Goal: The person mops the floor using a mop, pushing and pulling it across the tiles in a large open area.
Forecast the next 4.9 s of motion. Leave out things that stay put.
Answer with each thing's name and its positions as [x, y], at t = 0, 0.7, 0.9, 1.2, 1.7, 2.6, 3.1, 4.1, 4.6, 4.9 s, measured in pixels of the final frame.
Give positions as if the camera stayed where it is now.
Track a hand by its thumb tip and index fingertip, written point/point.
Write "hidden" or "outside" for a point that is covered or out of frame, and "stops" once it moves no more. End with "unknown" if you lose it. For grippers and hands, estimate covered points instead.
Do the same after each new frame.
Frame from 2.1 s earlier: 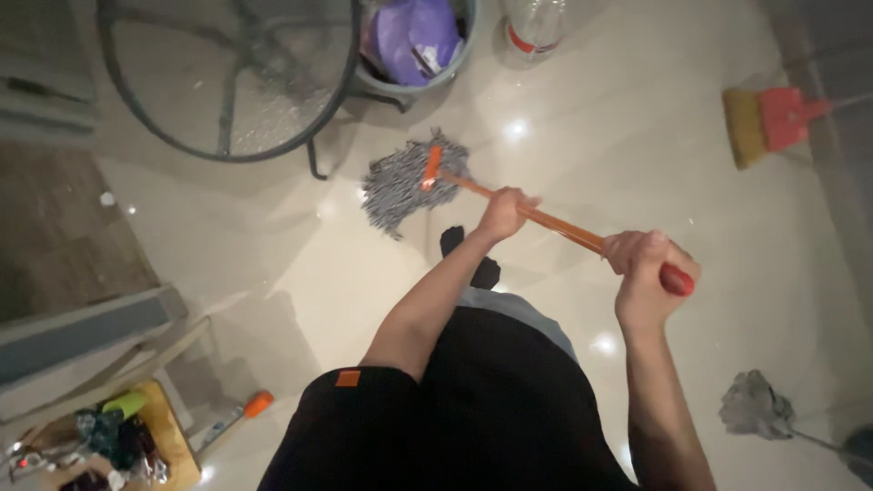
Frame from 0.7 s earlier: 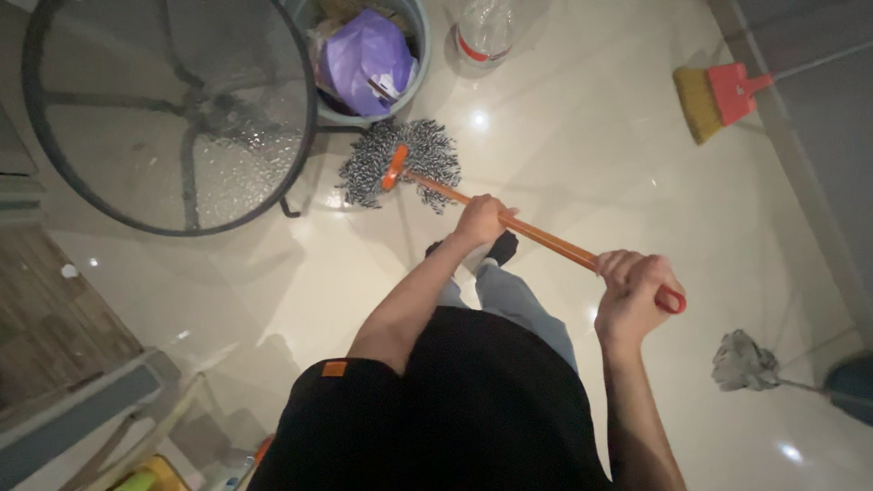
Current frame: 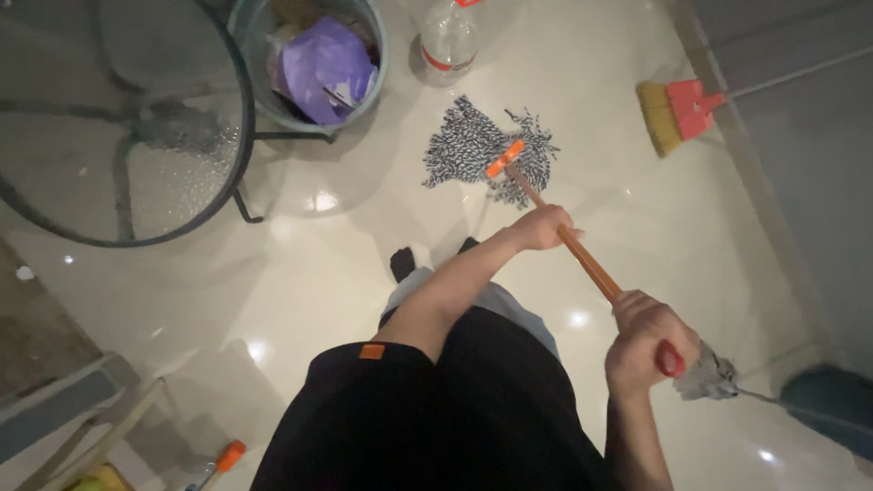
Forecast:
string mop with orange handle: [531, 192] [460, 113] [456, 98] [490, 121] [543, 148] [563, 102] [683, 109] [654, 15] [694, 34] [663, 1]
left hand: [582, 234]/[562, 238] [507, 170]/[490, 172] [506, 155]/[491, 158] [550, 177]/[536, 185] [592, 211]/[566, 216] [615, 149]/[602, 156] [700, 167]/[669, 174] [685, 82]/[658, 96] [732, 103]/[710, 112] [696, 87]/[670, 95]
right hand: [659, 308]/[636, 335] [614, 205]/[589, 234] [609, 176]/[581, 210] [676, 195]/[644, 240] [668, 224]/[648, 265] [825, 146]/[780, 199] outside/[861, 194] outside outside outside

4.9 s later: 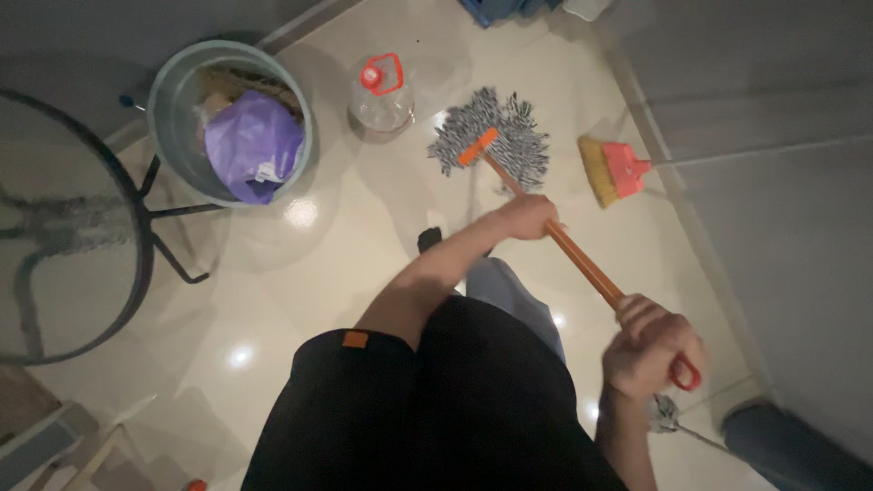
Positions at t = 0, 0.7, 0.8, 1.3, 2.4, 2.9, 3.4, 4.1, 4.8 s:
string mop with orange handle: [507, 179] [503, 85] [530, 109] [606, 194] [589, 152] [424, 234] [326, 302] [509, 245] [513, 267]
left hand: [565, 230]/[546, 230] [544, 140]/[528, 138] [571, 164]/[554, 163] [632, 252]/[614, 251] [631, 187]/[616, 193] [493, 213]/[488, 222] [387, 258]/[385, 275] [579, 238]/[579, 232] [586, 259]/[587, 255]
right hand: [677, 327]/[647, 342] [666, 194]/[634, 222] [715, 222]/[676, 252] [806, 312]/[766, 342] outside/[823, 276] [653, 217]/[638, 251] [450, 290]/[471, 313] [715, 363]/[697, 387] [790, 356]/[770, 376]

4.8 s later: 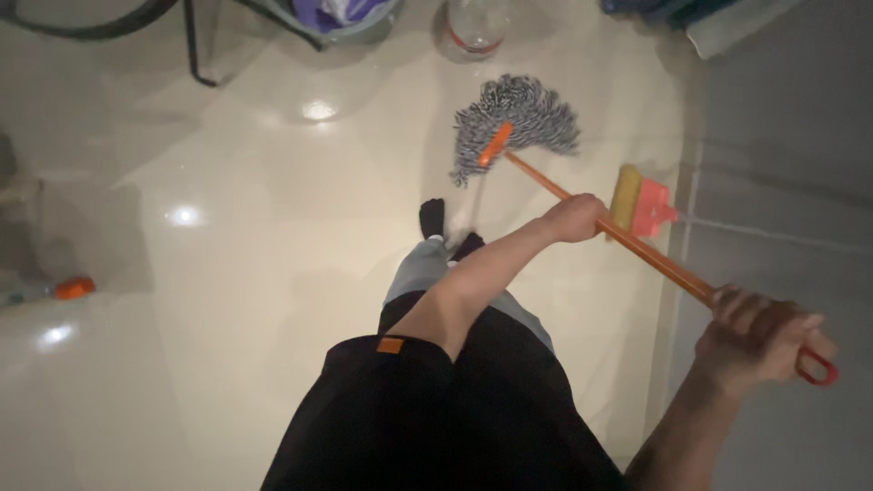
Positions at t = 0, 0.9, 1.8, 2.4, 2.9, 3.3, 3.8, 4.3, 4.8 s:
string mop with orange handle: [543, 180] [366, 182] [578, 237] [426, 226] [385, 237] [517, 252] [520, 267] [364, 273] [371, 293]
left hand: [600, 227]/[603, 225] [442, 188]/[428, 199] [619, 261]/[623, 268] [497, 213]/[495, 214] [464, 207]/[454, 216] [585, 245]/[580, 256] [585, 277]/[567, 278] [443, 257]/[434, 258] [453, 264]/[441, 274]
right hand: [807, 319]/[761, 348] [538, 217]/[520, 241] [674, 363]/[657, 381] [669, 230]/[644, 261] [592, 233]/[578, 260] [679, 358]/[656, 368] [663, 410]/[636, 424] [557, 303]/[538, 326] [562, 347]/[546, 362]

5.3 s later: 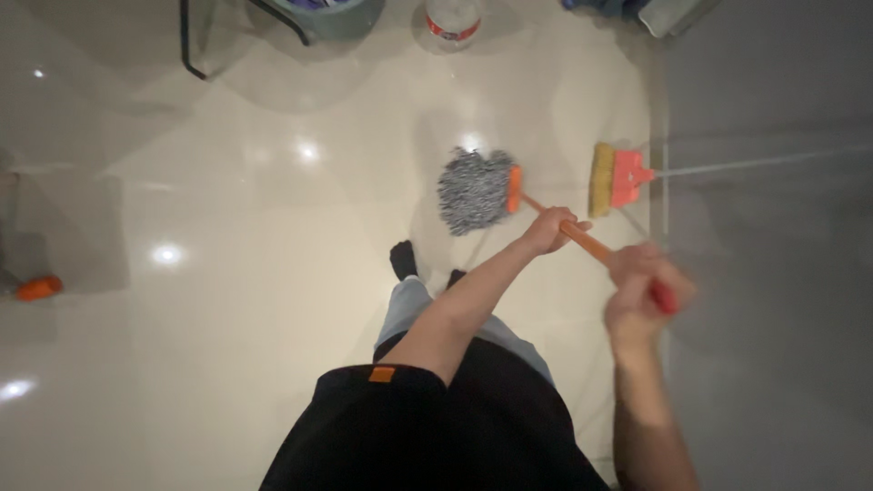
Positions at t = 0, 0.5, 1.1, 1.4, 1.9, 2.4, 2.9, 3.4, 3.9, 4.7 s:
string mop with orange handle: [535, 205] [535, 216] [334, 252] [315, 258] [475, 263] [532, 271] [422, 285] [311, 299] [403, 314] [554, 339]
left hand: [585, 226]/[573, 226] [586, 236]/[588, 232] [403, 244]/[395, 246] [391, 242]/[379, 254] [544, 272]/[533, 272] [579, 293]/[568, 291] [497, 286]/[489, 289] [390, 278]/[384, 282] [476, 291]/[463, 299] [579, 343]/[567, 336]
right hand: [643, 248]/[626, 274] [745, 275]/[715, 282] [503, 236]/[485, 254] [467, 252]/[465, 282] [615, 341]/[596, 373] [595, 371]/[585, 382] [641, 349]/[621, 373] [463, 306]/[465, 333] [571, 375]/[563, 410] [596, 464]/[592, 476]

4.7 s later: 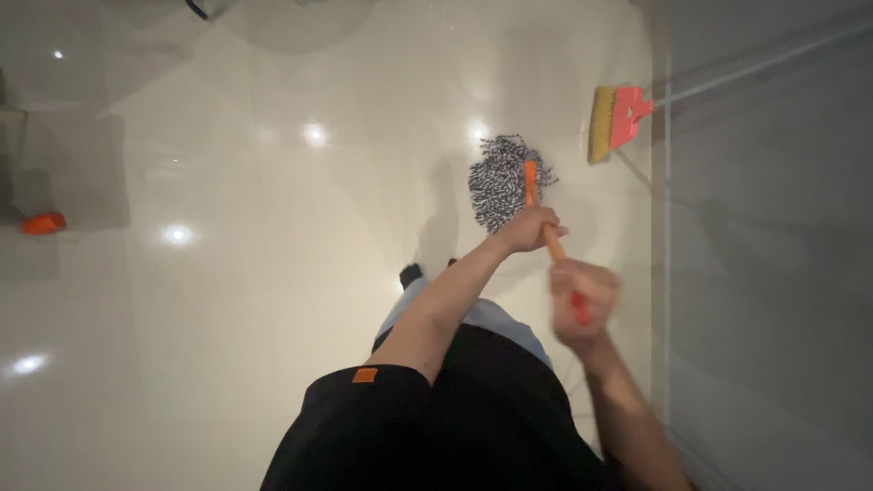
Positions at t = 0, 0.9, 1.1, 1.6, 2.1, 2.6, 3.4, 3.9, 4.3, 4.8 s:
string mop with orange handle: [532, 202] [291, 262] [311, 261] [474, 266] [531, 273] [415, 286] [364, 305] [518, 343] [498, 349] [362, 356]
left hand: [563, 234]/[552, 231] [363, 259]/[351, 267] [389, 259]/[373, 268] [535, 281]/[522, 284] [581, 295]/[566, 293] [480, 279]/[472, 283] [439, 295]/[427, 298] [556, 349]/[543, 343] [551, 359]/[537, 355] [436, 351]/[432, 348]
right hand: [561, 276]/[556, 286] [423, 289]/[417, 304] [452, 288]/[441, 312] [572, 373]/[564, 406] [619, 387]/[604, 406] [606, 332]/[600, 360] [529, 352]/[519, 377] [521, 449]/[520, 449] [561, 471]/[549, 484] [536, 442]/[521, 465]

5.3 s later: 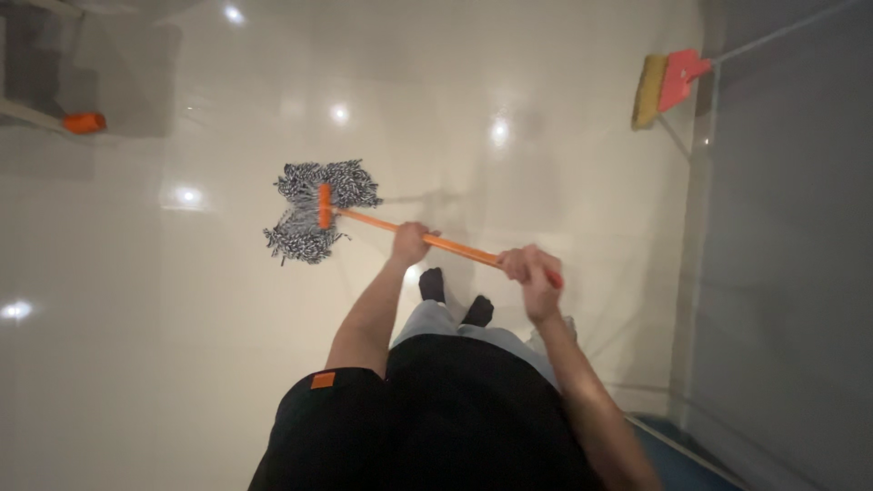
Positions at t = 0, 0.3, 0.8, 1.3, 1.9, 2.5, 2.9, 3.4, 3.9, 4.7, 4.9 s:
string mop with orange handle: [377, 222] [487, 235] [631, 280] [548, 277] [356, 279] [493, 310] [613, 356] [566, 354] [401, 334] [508, 381] [548, 400]
left hand: [441, 231]/[427, 239] [546, 249]/[532, 255] [646, 308]/[627, 301] [597, 303]/[588, 298] [411, 280]/[411, 274] [558, 321]/[538, 324] [624, 373]/[609, 361] [620, 366]/[603, 364] [456, 330]/[450, 330] [549, 387]/[555, 387] [573, 412]/[570, 395]
right hand: [530, 246]/[525, 275] [695, 290]/[670, 326] [639, 364]/[641, 386] [800, 393]/[767, 424] [497, 315]/[494, 342] [689, 431]/[672, 464] [618, 468]/[617, 481] outside [570, 402]/[564, 425] outside outside

